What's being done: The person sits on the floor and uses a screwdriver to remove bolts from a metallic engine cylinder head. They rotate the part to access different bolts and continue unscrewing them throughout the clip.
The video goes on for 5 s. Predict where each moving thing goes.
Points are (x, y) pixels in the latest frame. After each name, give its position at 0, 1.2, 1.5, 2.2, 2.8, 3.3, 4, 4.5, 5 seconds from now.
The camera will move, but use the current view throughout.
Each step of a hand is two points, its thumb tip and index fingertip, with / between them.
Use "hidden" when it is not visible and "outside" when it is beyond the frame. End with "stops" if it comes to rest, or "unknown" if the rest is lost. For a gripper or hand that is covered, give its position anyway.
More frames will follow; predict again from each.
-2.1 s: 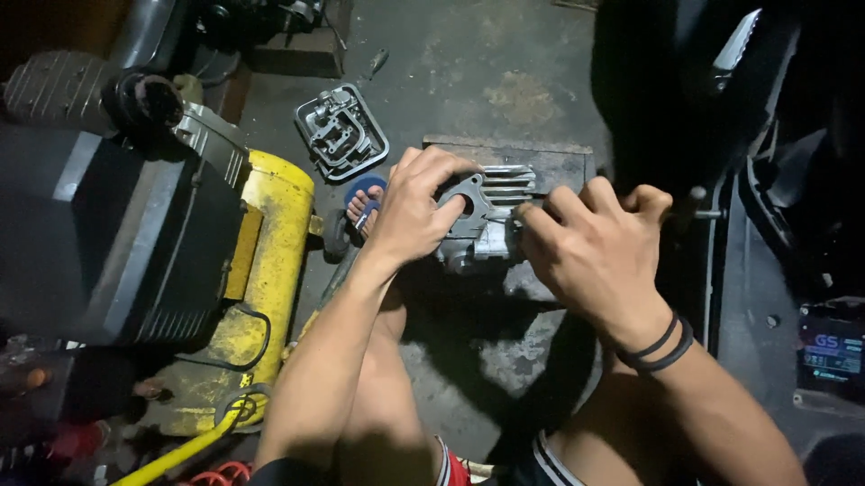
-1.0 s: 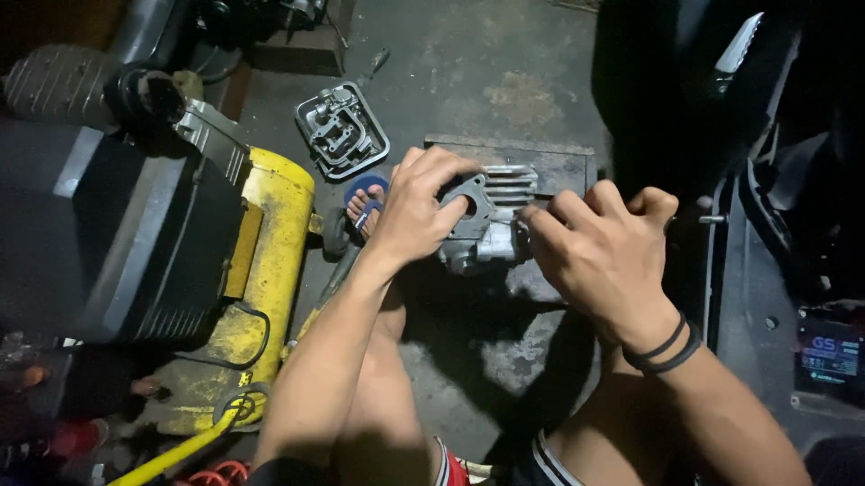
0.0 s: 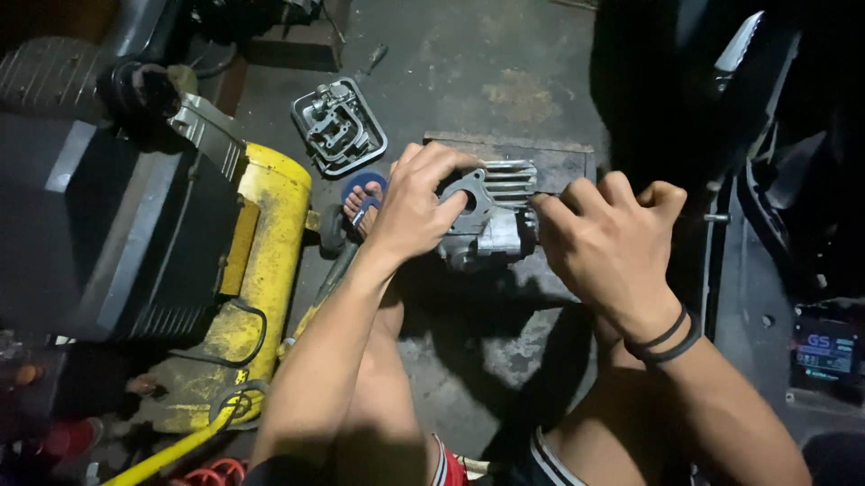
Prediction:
right hand: (550, 202)/(546, 194) (547, 207)/(538, 196) (547, 205)/(546, 192) (542, 220)/(531, 198) (552, 202)/(541, 191) (545, 211)/(531, 193) (549, 213)/(530, 191) (546, 212)/(530, 194) (554, 205)/(545, 197)

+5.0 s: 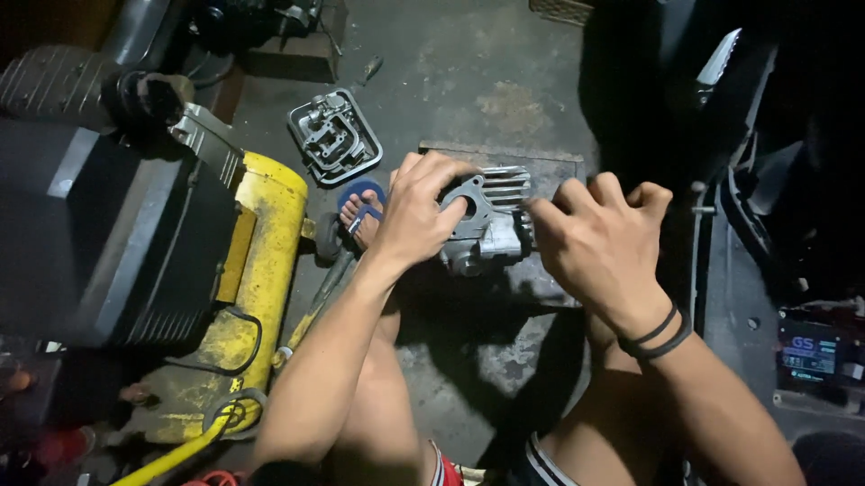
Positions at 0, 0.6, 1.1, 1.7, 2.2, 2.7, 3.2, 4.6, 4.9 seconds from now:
T-handle socket wrench: (615, 212) (613, 215) (613, 220) (614, 221) (609, 221) (608, 220) (605, 217) (611, 216) (618, 233)
right hand: (550, 211)/(541, 203) (550, 212)/(535, 197) (545, 220)/(534, 201) (545, 216)/(532, 199) (536, 218)/(531, 214) (538, 220)/(537, 213) (536, 214)/(528, 218) (541, 212)/(543, 219) (547, 222)/(548, 229)

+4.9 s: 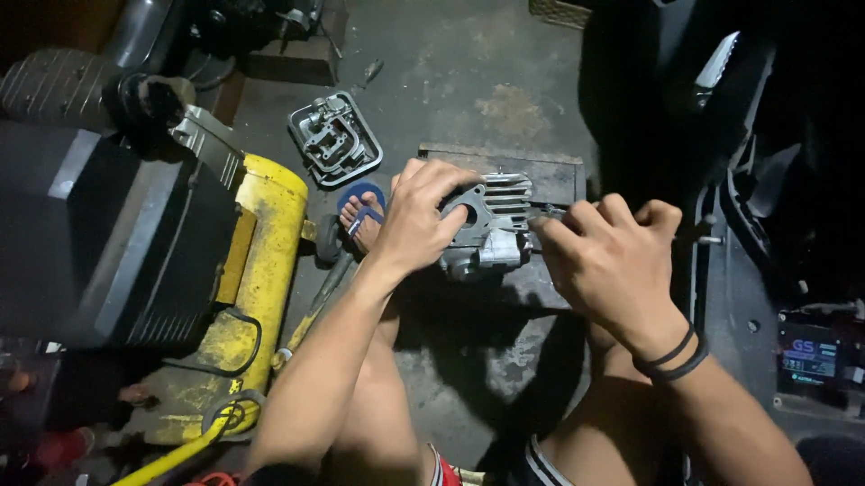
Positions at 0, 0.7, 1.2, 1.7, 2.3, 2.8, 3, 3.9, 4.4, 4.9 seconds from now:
T-handle socket wrench: (619, 235) (622, 238) (628, 242) (583, 229) (542, 274) stops
small metal bolt: (549, 209) (549, 209) (549, 209) (549, 209) (558, 212) (563, 213) (586, 202) (484, 221) hidden hidden
left hand: (466, 207)/(480, 178) (473, 213)/(490, 181) (478, 213)/(495, 183) (467, 212)/(483, 184) (443, 203)/(458, 174) (443, 197)/(459, 169) (447, 199)/(462, 170) (457, 206)/(471, 176) (465, 207)/(477, 178) (465, 207)/(476, 177)
right hand: (548, 224)/(549, 231) (544, 228)/(543, 228) (552, 229)/(549, 236) (601, 211)/(596, 193) (546, 217)/(559, 205) (579, 224)/(586, 215) (586, 209)/(593, 200) (508, 225)/(509, 213) (509, 219)/(524, 210) (513, 233)/(529, 216)

